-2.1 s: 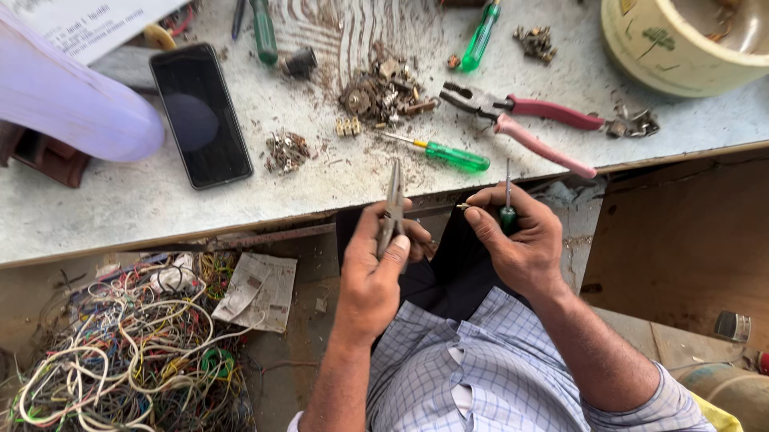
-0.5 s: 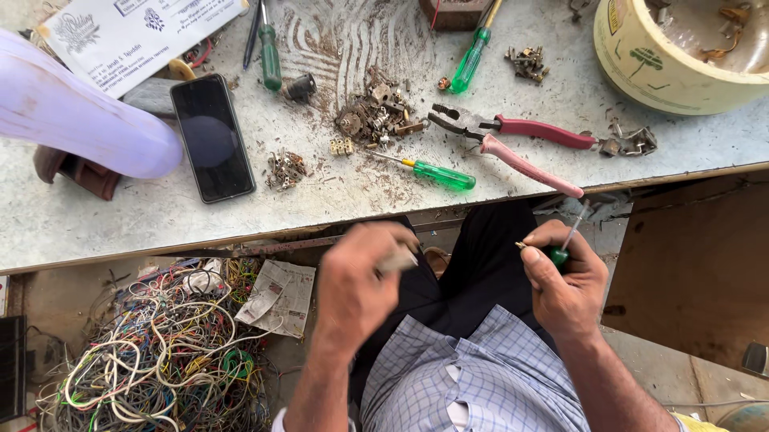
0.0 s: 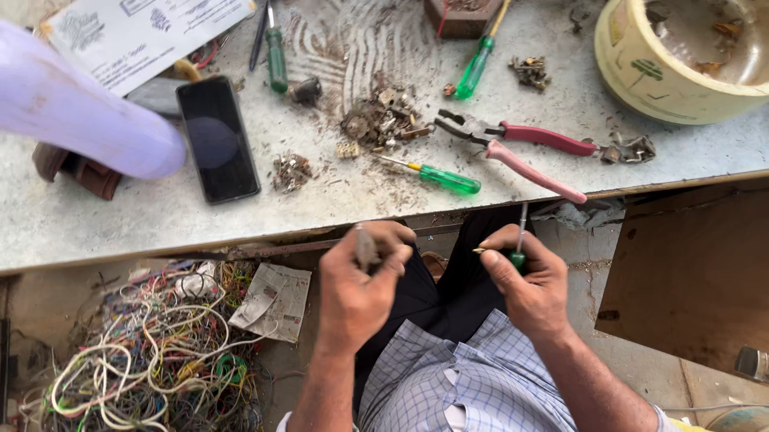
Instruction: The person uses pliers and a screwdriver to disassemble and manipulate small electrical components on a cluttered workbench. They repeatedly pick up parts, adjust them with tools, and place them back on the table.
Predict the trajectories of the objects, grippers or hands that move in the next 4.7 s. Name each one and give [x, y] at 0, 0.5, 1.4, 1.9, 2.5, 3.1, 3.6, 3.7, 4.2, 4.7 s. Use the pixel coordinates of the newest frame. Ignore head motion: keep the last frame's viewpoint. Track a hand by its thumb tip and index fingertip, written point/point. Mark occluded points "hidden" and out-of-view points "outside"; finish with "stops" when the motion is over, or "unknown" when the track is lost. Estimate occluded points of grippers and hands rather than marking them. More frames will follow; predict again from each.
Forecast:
grey needle-nose pliers: [365, 250] [407, 256] [362, 244] [310, 237] [299, 237] [306, 235] [288, 231] [282, 236] [358, 236] [373, 217]
green-handled screwdriver with steel shaft: [518, 250] [496, 258] [452, 230] [378, 199] [370, 190] [364, 195] [337, 175] [342, 169] [549, 87] [601, 31]
small brass pin piece: [478, 251] [459, 257] [415, 239] [345, 208] [336, 200] hidden hidden hidden hidden hidden
left hand: [407, 249]/[401, 249] [454, 264]/[451, 254] [405, 240]/[408, 230] [348, 218]/[346, 203] [336, 213]/[333, 203] [334, 211]/[326, 201] [317, 210]/[312, 200] [310, 212]/[305, 206] [385, 245]/[386, 230] [393, 236]/[393, 203]
right hand: [487, 257]/[485, 252] [470, 266]/[462, 264] [423, 238]/[420, 236] [352, 207]/[352, 206] [345, 199]/[350, 198] [340, 207]/[343, 199] [319, 182]/[323, 169] [320, 175]/[324, 166] [519, 94]/[528, 85] [573, 48]/[571, 41]

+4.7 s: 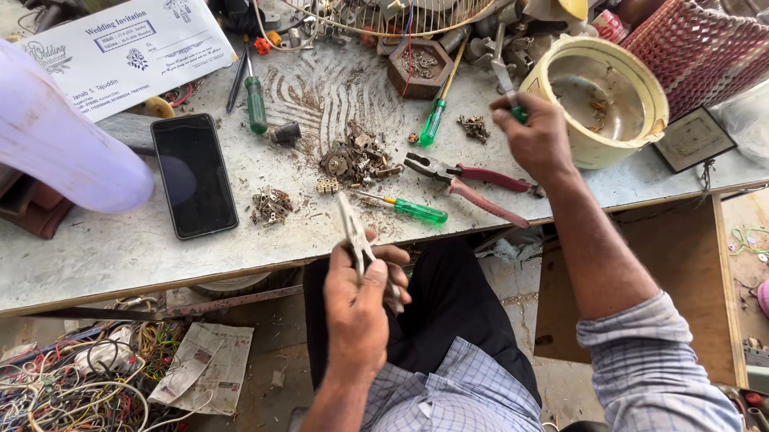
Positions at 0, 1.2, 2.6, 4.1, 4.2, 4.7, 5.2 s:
grey needle-nose pliers: [358, 242] [301, 232] [350, 245] [345, 239] [346, 239] [356, 221] [384, 245]
green-handled screwdriver with steel shaft: [514, 103] [422, 201] [424, 233] [395, 206] stops
small brass terminal with screw: hidden [384, 210] [379, 252] [380, 238] [383, 236] [402, 227] [418, 221]
left hand: [379, 258]/[375, 229] [313, 246]/[321, 228] [371, 254]/[372, 254] [359, 245]/[368, 236] [355, 253]/[364, 231] [368, 258]/[357, 218] [388, 258]/[388, 261]
right hand: [497, 113]/[494, 108] [390, 212]/[384, 204] [393, 251]/[384, 241] [383, 251]/[386, 231] [386, 250]/[389, 230] [403, 242]/[406, 222] [424, 232]/[419, 216]

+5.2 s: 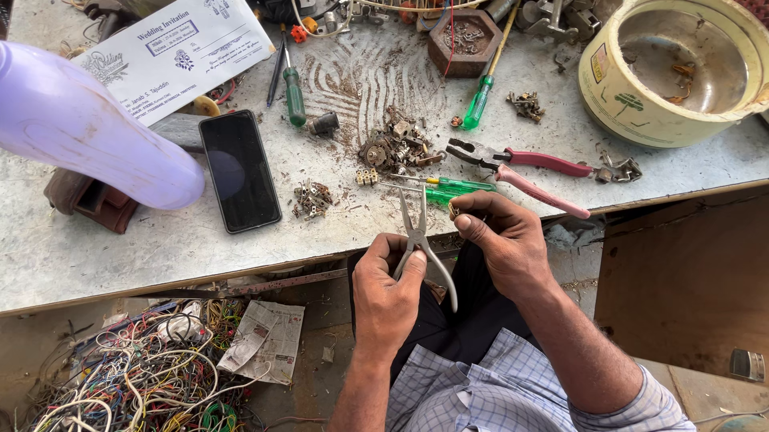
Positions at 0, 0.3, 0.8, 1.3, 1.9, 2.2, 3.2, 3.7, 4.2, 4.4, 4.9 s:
grey needle-nose pliers: [417, 238] [429, 242] [429, 244] [426, 243] [425, 243] [396, 239] [374, 235] [374, 237] [379, 239] stops
green-handled screwdriver with steel shaft: [433, 194] [433, 194] [433, 194] [433, 194] [433, 194] [433, 194] [430, 200] [460, 217] [419, 246] [416, 250] [420, 257]
small brass terminal with screw: [454, 212] [459, 212] [456, 205] [455, 206] [454, 206] [438, 203] [388, 194] [386, 195] [393, 196] [394, 195] [401, 196]
left hand: [420, 252]/[421, 255] [434, 249]/[429, 260] [441, 251]/[431, 264] [437, 253]/[420, 268] [428, 258]/[413, 266] [409, 246]/[408, 255] [406, 244]/[387, 271] [405, 244]/[385, 273] [399, 253]/[394, 265] stops
right hand: [461, 224]/[456, 207] [463, 222]/[460, 204] [462, 219]/[462, 202] [461, 217]/[457, 202] [462, 217]/[459, 204] [483, 174]/[481, 161] [437, 209]/[438, 194] [455, 225]/[459, 204] [421, 261]/[415, 233] [422, 267]/[415, 238] [433, 268]/[417, 248]

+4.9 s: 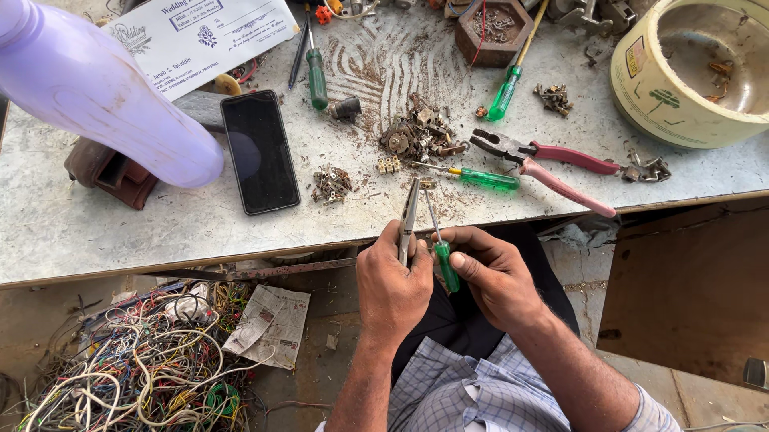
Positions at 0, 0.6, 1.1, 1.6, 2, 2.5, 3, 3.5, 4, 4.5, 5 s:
grey needle-nose pliers: [407, 224] [405, 225] [401, 228] [395, 228] [383, 237] [328, 252] [357, 234] [378, 232] [386, 231] [394, 233] [394, 234]
green-handled screwdriver with steel shaft: [441, 247] [437, 246] [433, 272] [417, 267] hidden hidden hidden [455, 279] [431, 271] [433, 256] [437, 246]
small brass terminal with screw: [427, 184] [428, 185] [426, 194] [413, 193] [383, 201] [304, 217] [353, 193] [386, 192] [393, 191] [403, 195] [408, 197]
left hand: [425, 240]/[418, 251] [423, 233]/[406, 247] [420, 229]/[395, 248] [418, 230]/[396, 243] [419, 228]/[403, 249] [368, 236]/[355, 261] [395, 235]/[376, 262] [409, 231]/[391, 262] [411, 233]/[397, 261] [422, 235]/[409, 267] [415, 232]/[404, 255]
right hand: [456, 258]/[439, 238] [450, 254]/[439, 233] [449, 278]/[434, 259] [429, 275]/[418, 258] [415, 257]/[415, 249] [474, 327]/[456, 303] [481, 322]/[462, 314] [461, 292]/[456, 260] [439, 281]/[432, 251] [439, 265]/[432, 234] [446, 255]/[432, 230]

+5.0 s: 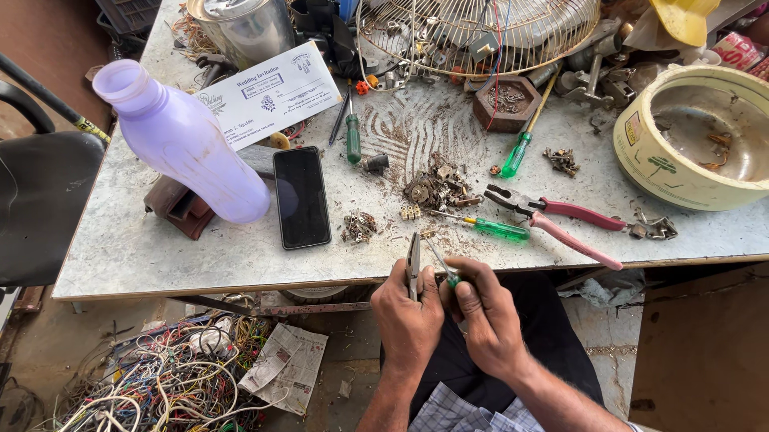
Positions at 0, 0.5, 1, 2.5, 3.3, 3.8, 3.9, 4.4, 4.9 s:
grey needle-nose pliers: [413, 266] [386, 263] [410, 279] [441, 278] [441, 270] [444, 262] stops
green-handled screwdriver with steel shaft: [452, 277] [462, 281] [507, 246] [492, 241] [488, 253] [498, 260] [504, 262] [507, 245] [496, 260]
small brass terminal with screw: [427, 234] [400, 233] [441, 260] [468, 251] [463, 243] [468, 239] stops
left hand: [432, 265]/[422, 286] [407, 260]/[394, 285] [423, 276]/[401, 297] [456, 299]/[444, 302] [454, 286]/[450, 288] [441, 277]/[431, 282] [442, 278]/[433, 283] [450, 282]/[441, 287] [451, 280]/[440, 285]
right hand: [461, 286]/[448, 264] [482, 296]/[471, 280] [538, 270]/[489, 240] [490, 249]/[494, 248] [465, 255]/[461, 253] [466, 253]/[471, 250] [467, 253]/[474, 254] [472, 245]/[475, 234] [476, 246]/[479, 238]

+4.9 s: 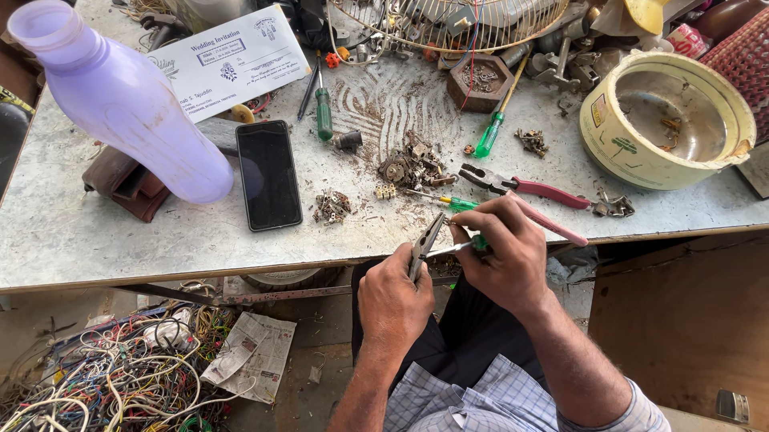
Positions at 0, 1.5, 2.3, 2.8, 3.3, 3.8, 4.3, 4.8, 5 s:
grey needle-nose pliers: [423, 247] [424, 248] [422, 249] [406, 243] [405, 243] [428, 253] [430, 256] [391, 249] [393, 251]
green-handled screwdriver with steel shaft: [473, 242] [463, 250] [464, 247] [546, 169] [574, 130] [501, 229] [492, 240] [480, 249] [472, 255]
small brass terminal with screw: [447, 220] [443, 214] [439, 216] [422, 207] [422, 207] [450, 223] [454, 233] [438, 243] [432, 249]
left hand: [427, 264]/[416, 269] [439, 273]/[431, 287] [439, 271]/[428, 287] [425, 261]/[411, 278] [426, 261]/[410, 279] [448, 275]/[436, 282] [453, 265]/[453, 263] [425, 256]/[427, 251] [430, 257]/[430, 254]
right hand: [454, 229]/[457, 220] [446, 225]/[452, 217] [446, 229]/[439, 216] [523, 164]/[529, 153] [559, 123]/[564, 115] [466, 233]/[461, 223] [462, 237]/[462, 238] [447, 251]/[448, 251] [440, 258]/[439, 258]

